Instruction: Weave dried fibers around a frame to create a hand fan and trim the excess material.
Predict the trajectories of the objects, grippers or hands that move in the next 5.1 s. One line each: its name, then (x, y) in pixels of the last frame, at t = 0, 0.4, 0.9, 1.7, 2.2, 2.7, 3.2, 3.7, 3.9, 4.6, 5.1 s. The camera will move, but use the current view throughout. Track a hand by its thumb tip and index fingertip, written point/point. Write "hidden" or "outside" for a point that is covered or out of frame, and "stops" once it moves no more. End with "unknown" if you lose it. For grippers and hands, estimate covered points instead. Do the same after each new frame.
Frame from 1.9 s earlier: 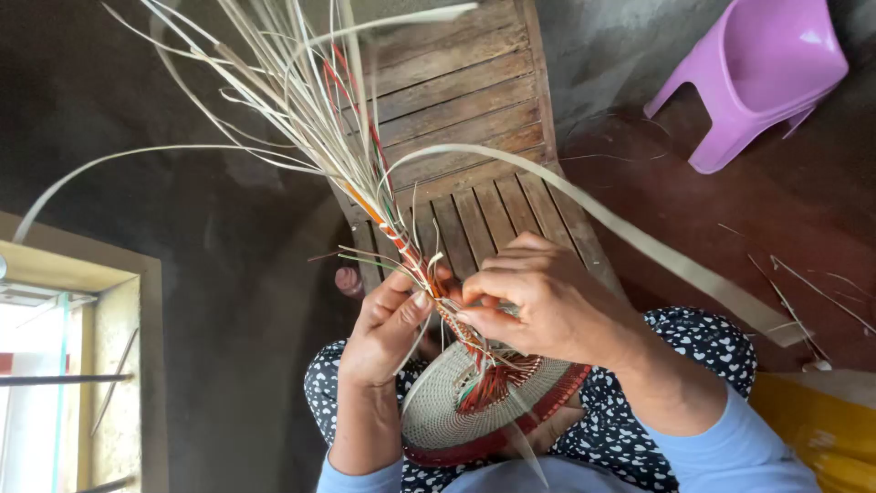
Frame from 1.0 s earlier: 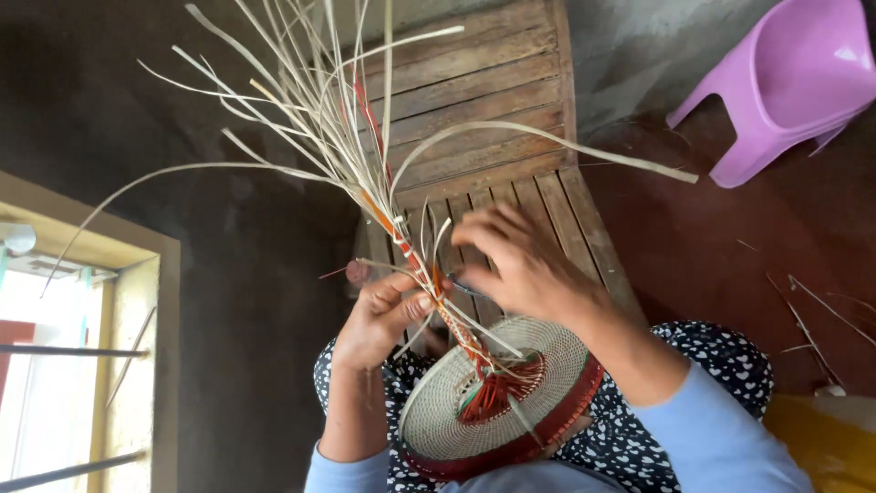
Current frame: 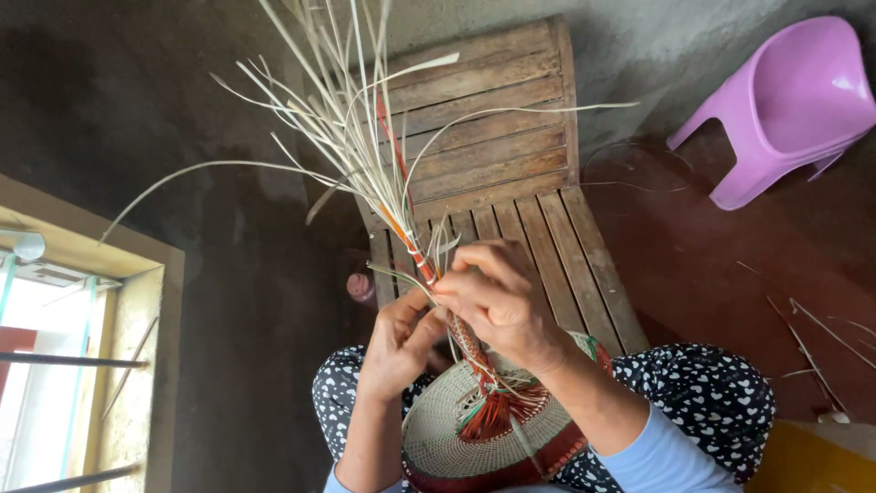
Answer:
woven hand fan with loose fiber ends: (474, 356) (492, 376) (490, 378) (501, 347) (478, 358) (480, 368) (486, 367) (488, 374) (491, 369) (470, 350) (459, 359)
left hand: (456, 317)/(461, 313) (462, 312)/(465, 323) (449, 295)/(461, 314) (468, 279)/(485, 258) (454, 313)/(465, 289) (449, 310)/(454, 303) (457, 317)/(464, 320) (445, 311)/(457, 302) (453, 313)/(457, 294) (432, 286)/(445, 264) (439, 329)/(438, 293)
right hand: (439, 299)/(435, 290) (456, 304)/(452, 269) (462, 331)/(448, 323) (505, 289)/(499, 274) (475, 284)/(467, 264) (452, 334)/(433, 325) (442, 302)/(436, 286) (459, 337)/(442, 335) (458, 300)/(437, 296) (460, 293)/(448, 252) (445, 274)/(443, 272)

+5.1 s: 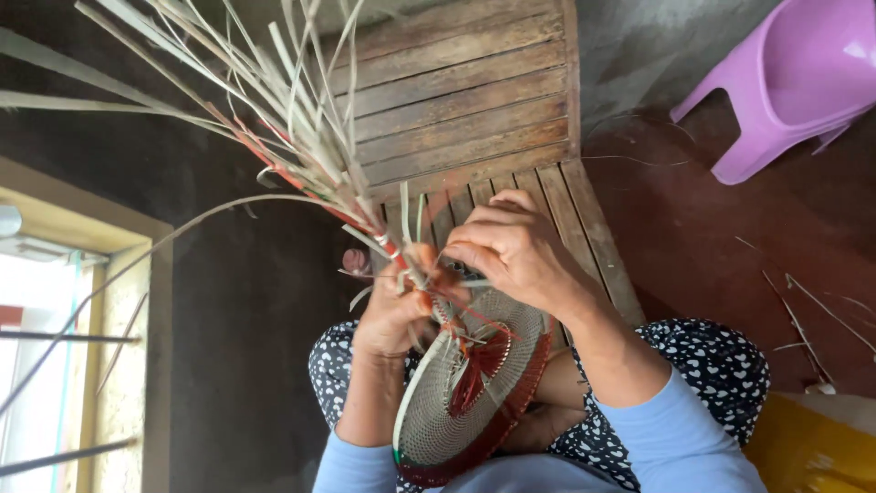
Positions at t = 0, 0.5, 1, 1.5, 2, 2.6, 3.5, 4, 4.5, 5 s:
woven hand fan with loose fiber ends: (458, 337) (475, 358) (480, 348) (458, 343) (462, 353) (462, 351) (495, 349) (515, 353) (529, 340) (493, 342)
left hand: (437, 306)/(436, 269) (503, 277)/(490, 301) (478, 301)/(462, 253) (426, 284)/(442, 279) (438, 285)/(444, 281) (442, 278)/(450, 285) (486, 296)/(470, 318) (497, 307)/(491, 312) (506, 290)/(519, 275) (458, 294)/(476, 278)
right hand: (444, 249)/(442, 248) (474, 254)/(466, 249) (487, 244)/(479, 247) (456, 282)/(444, 247) (440, 298)/(424, 267) (445, 309)/(423, 309) (487, 298)/(472, 268) (498, 293)/(498, 289) (597, 304)/(585, 280) (504, 293)/(528, 297)

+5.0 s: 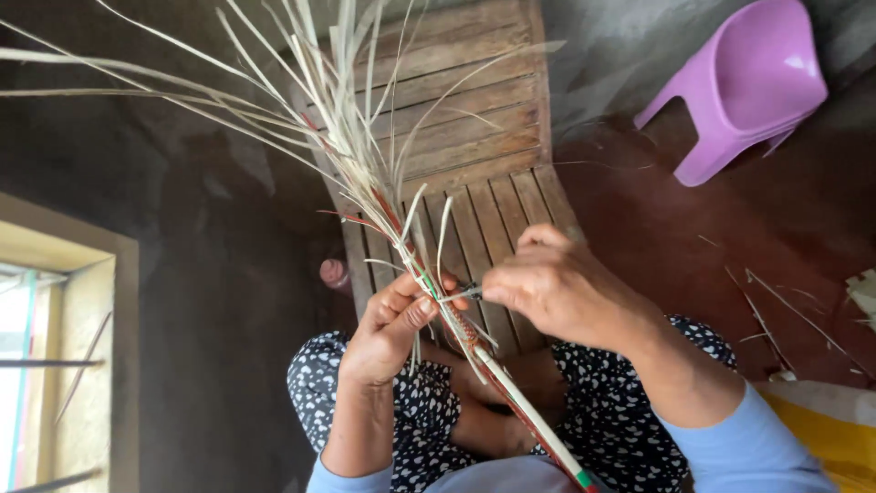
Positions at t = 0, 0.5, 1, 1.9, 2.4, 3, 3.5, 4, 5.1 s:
woven hand fan with loose fiber ends: (472, 345) (461, 342) (460, 349) (463, 352) (468, 349) (474, 345) (499, 346) (507, 326) (495, 336)
left hand: (436, 300)/(454, 283) (441, 310)/(451, 287) (437, 299)/(442, 306) (437, 317)/(448, 301) (431, 292)/(438, 282) (443, 295)/(460, 269) (484, 295)/(505, 279) (492, 258)/(504, 245) (473, 287)/(479, 271)
right hand: (481, 297)/(504, 300) (461, 312)/(439, 277) (448, 325)/(432, 323) (420, 298)/(430, 297) (469, 317)/(450, 317) (490, 309)/(482, 286) (501, 244)/(500, 255) (508, 296)/(495, 237) (468, 290)/(458, 264)

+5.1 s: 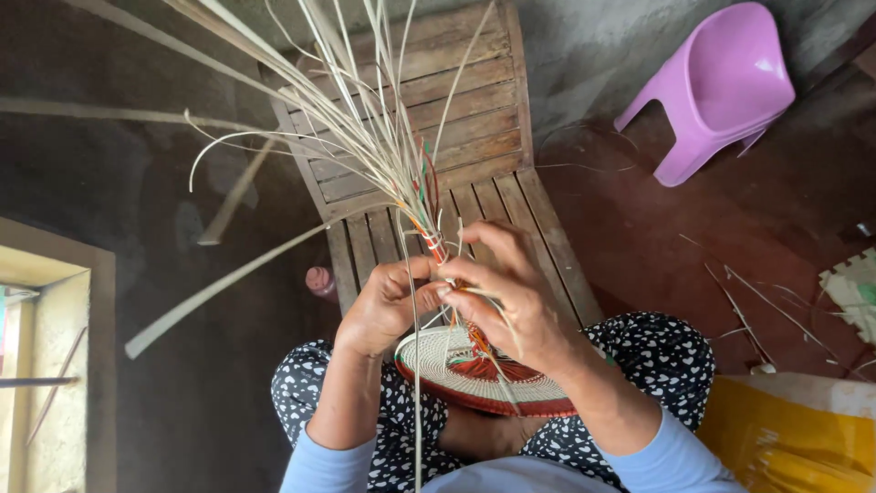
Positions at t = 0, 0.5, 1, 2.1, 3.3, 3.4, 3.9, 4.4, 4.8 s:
woven hand fan with loose fiber ends: (479, 342) (468, 342) (459, 354) (446, 350) (544, 336) (555, 330) (569, 349) (558, 347) (552, 339)
left hand: (457, 293)/(462, 277) (449, 285)/(454, 276) (435, 302)/(447, 288) (430, 296)/(444, 290) (506, 276)/(496, 281) (516, 269)/(530, 255) (549, 281)/(558, 274) (530, 286)/(541, 276) (539, 279)/(553, 274)
right hand: (450, 297)/(439, 272) (487, 331)/(464, 312) (439, 310)/(420, 277) (441, 329)/(428, 319) (534, 246)/(534, 255) (575, 260)/(591, 240) (664, 271)/(667, 251) (576, 288)/(573, 279) (551, 249)/(549, 238)

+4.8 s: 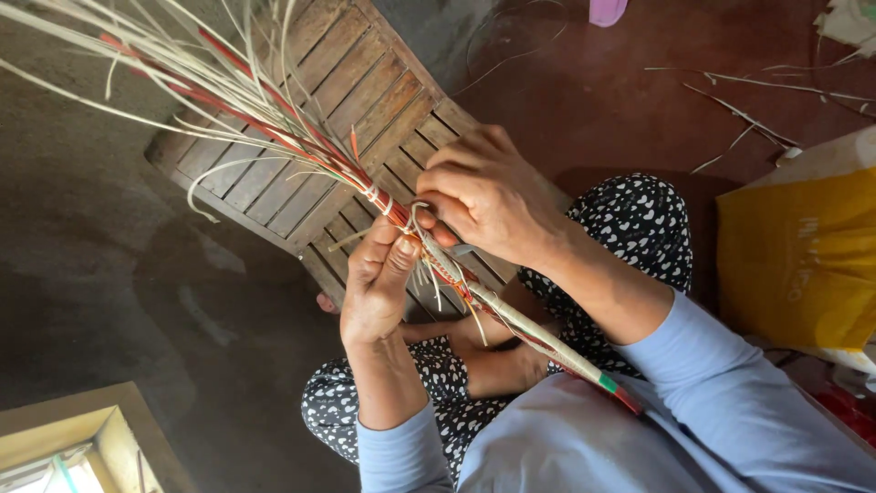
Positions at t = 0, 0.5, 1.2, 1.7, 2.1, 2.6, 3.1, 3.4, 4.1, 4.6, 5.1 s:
woven hand fan with loose fiber ends: (463, 281) (466, 284) (462, 284) (460, 290) (454, 288) (448, 289) (438, 293) (432, 295) (431, 298) (454, 306) (447, 340)
left hand: (416, 235)/(434, 220) (399, 234)/(414, 221) (405, 240)/(417, 227) (398, 240)/(389, 197) (395, 243)/(386, 212) (393, 244)/(384, 239) (384, 245)/(380, 245) (384, 250)/(370, 249) (375, 244)/(372, 245) (378, 215)/(378, 213) (392, 255)/(386, 249)
right hand: (421, 197)/(411, 189) (441, 220)/(440, 226) (434, 230)/(423, 213) (437, 225)/(418, 212) (422, 237)/(404, 221) (408, 239)/(396, 229) (398, 240)/(387, 228) (390, 252)/(381, 241) (391, 254)/(383, 241) (394, 222)/(391, 219) (401, 254)/(399, 248)

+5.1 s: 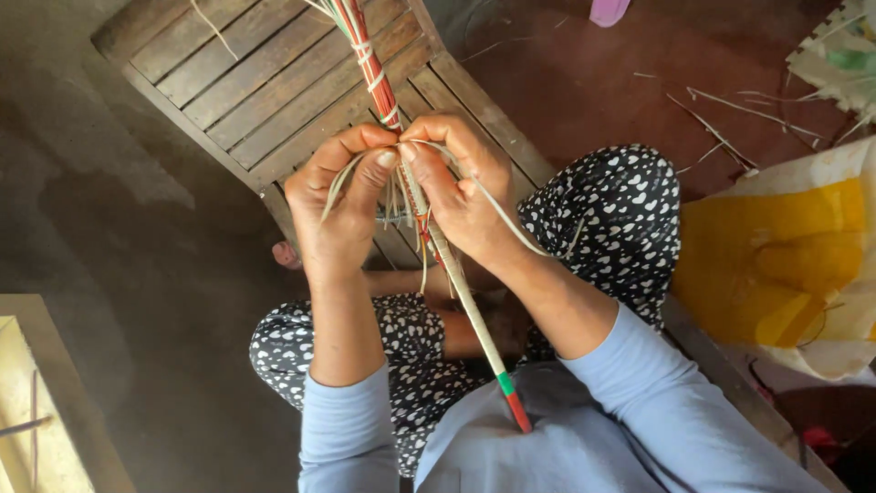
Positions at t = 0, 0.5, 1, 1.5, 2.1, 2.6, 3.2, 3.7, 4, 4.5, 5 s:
woven hand fan with loose fiber ends: (441, 253) (477, 263) (490, 315) (474, 363) (526, 407) (472, 361) (457, 384) (462, 386) (479, 382) (471, 369) (480, 364)
left hand: (392, 150)/(386, 143) (434, 162)/(424, 162) (444, 228)/(439, 224) (394, 266)/(394, 256) (459, 319)/(468, 306) (408, 276)/(418, 277) (385, 308)/(391, 310) (383, 298)/(391, 287) (367, 303)/(385, 283) (360, 235)/(358, 224) (350, 222)/(350, 251)
right hand: (406, 145)/(404, 137) (435, 158)/(432, 147) (453, 222)/(451, 218) (426, 284)/(419, 268) (494, 302)/(491, 303) (443, 260)/(436, 254) (421, 289)/(417, 283) (374, 265)/(380, 267) (302, 311)/(305, 330) (412, 276)/(383, 238) (405, 246)/(390, 245)

